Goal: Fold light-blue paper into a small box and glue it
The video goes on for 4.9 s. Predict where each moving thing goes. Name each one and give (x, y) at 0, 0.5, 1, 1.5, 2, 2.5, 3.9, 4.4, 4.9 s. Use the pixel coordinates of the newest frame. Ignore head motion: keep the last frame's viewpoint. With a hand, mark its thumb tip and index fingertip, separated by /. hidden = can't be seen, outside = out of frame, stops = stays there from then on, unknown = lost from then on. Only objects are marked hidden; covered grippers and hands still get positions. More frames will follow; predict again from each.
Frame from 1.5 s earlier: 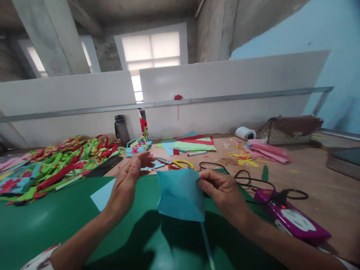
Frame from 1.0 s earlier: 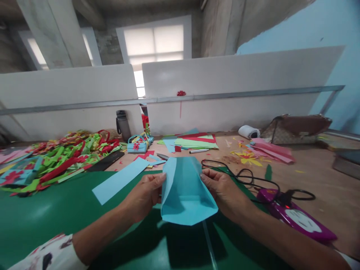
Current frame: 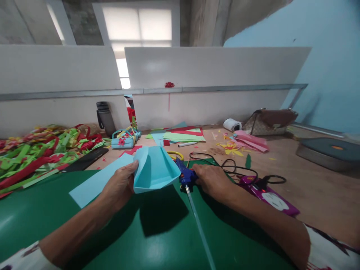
folded light-blue paper: (155, 170) (154, 185) (160, 188) (162, 192) (157, 181) (159, 175) (164, 172) (168, 172) (167, 171)
blue hot glue gun: (186, 175) (199, 164) (205, 164) stops
left hand: (143, 163)/(146, 164) (143, 172)/(148, 175) (142, 173)/(152, 172) (145, 176)/(151, 180) (137, 169)/(143, 170) (150, 171)/(152, 179) (159, 184)/(156, 196) (163, 188)/(159, 197) (162, 189)/(160, 200)
right hand: (201, 178)/(196, 174) (205, 164)/(199, 163) (173, 177)/(168, 169) (171, 172)/(165, 168) (173, 169)/(169, 164) (160, 198)/(161, 203) (162, 203)/(166, 209) (163, 202)/(169, 208) (165, 200)/(171, 208)

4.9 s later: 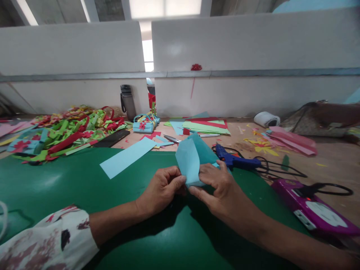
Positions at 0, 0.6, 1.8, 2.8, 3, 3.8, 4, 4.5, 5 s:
folded light-blue paper: (195, 160) (196, 159) (196, 158) (193, 161) (195, 163) (199, 187) (198, 187) (198, 187) (199, 166)
left hand: (188, 177)/(185, 187) (185, 175)/(182, 171) (188, 172)/(187, 174) (181, 173)/(181, 176) (181, 172)/(179, 177) (195, 181)/(194, 180) (192, 178)/(197, 178) (195, 183)/(192, 194) (182, 173)/(192, 166)
right hand: (190, 188)/(198, 197) (196, 180)/(199, 186) (198, 178)/(192, 178) (201, 180)/(191, 181) (209, 179)/(188, 175) (197, 177)/(193, 186) (201, 176)/(196, 189) (203, 178)/(194, 186) (188, 199)/(192, 169)

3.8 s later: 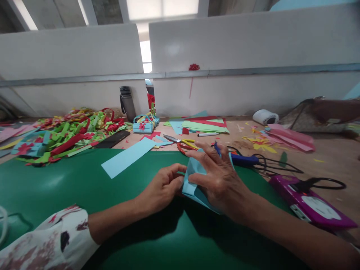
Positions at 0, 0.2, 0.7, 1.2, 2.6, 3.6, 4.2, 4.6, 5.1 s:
folded light-blue paper: (196, 184) (195, 183) (195, 184) (196, 163) (198, 162) (197, 161) (194, 164) (194, 167) (191, 174)
left hand: (192, 178)/(192, 177) (190, 175)/(195, 176) (192, 180)/(189, 191) (180, 171)/(190, 164) (190, 186)/(191, 165) (190, 184)/(191, 188) (190, 185)/(191, 190) (191, 188)/(193, 189) (186, 188)/(187, 194)
right hand: (195, 174)/(191, 183) (198, 173)/(194, 186) (200, 175)/(191, 183) (186, 195)/(189, 167) (198, 175)/(191, 161) (200, 179)/(192, 175) (192, 180)/(197, 188) (194, 174)/(201, 187) (201, 174)/(195, 184)

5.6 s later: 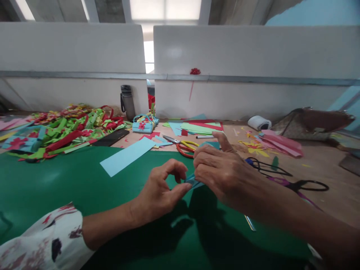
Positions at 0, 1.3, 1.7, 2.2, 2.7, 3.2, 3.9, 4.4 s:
folded light-blue paper: (194, 178) (196, 167) (194, 170) (194, 173) (195, 173) (193, 172) (192, 166) (193, 172)
left hand: (188, 184)/(187, 179) (189, 180)/(192, 187) (188, 180)/(190, 187) (190, 181)/(192, 187) (191, 185)/(188, 187) stops
right hand: (207, 170)/(205, 185) (202, 175)/(198, 188) (199, 174)/(202, 185) (197, 172)/(203, 187) (200, 173)/(209, 189) (201, 175)/(208, 189) (195, 177)/(192, 183) (204, 174)/(204, 185)

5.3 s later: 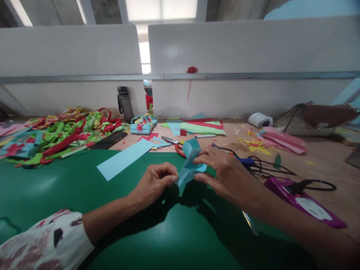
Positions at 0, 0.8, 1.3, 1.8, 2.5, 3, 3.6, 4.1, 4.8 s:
folded light-blue paper: (190, 165) (186, 160) (178, 165) (178, 168) (187, 168) (182, 165) stops
left hand: (181, 179)/(178, 183) (166, 168)/(166, 171) (163, 163)/(162, 162) (164, 160)/(163, 158) (184, 183)/(182, 187) (184, 186)/(176, 189) (187, 189)/(177, 191) (187, 182)/(180, 191) (187, 187)/(188, 179)
right hand: (197, 173)/(193, 170) (210, 155)/(200, 155) (216, 173)/(187, 165) (213, 173)/(202, 177) (201, 167)/(195, 154) (191, 170)/(192, 161) (197, 176)/(193, 147) (200, 175)/(195, 145) (201, 173)/(196, 146)

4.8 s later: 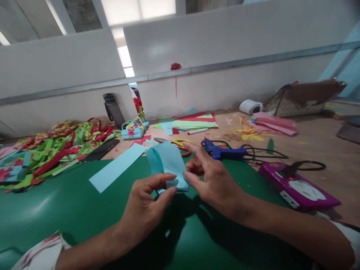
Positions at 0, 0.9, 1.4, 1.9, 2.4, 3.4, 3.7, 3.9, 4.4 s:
folded light-blue paper: (169, 166) (166, 167) (167, 167) (166, 170) (158, 164) (171, 159) (170, 164) (170, 166) (168, 169)
left hand: (175, 188)/(177, 180) (174, 181)/(171, 174) (169, 171)/(160, 165) (172, 173)/(172, 180) (167, 168)/(165, 177) (172, 185)/(173, 185) (166, 184)/(172, 189) (164, 185)/(172, 190) (168, 188)/(176, 189)
right hand: (189, 171)/(180, 145) (185, 178)/(177, 148) (187, 174)/(178, 153) (186, 173)/(180, 161) (179, 184)/(174, 177) (186, 167)/(192, 174) (185, 170)/(190, 176) (185, 173)/(187, 178) (187, 176)/(182, 182)

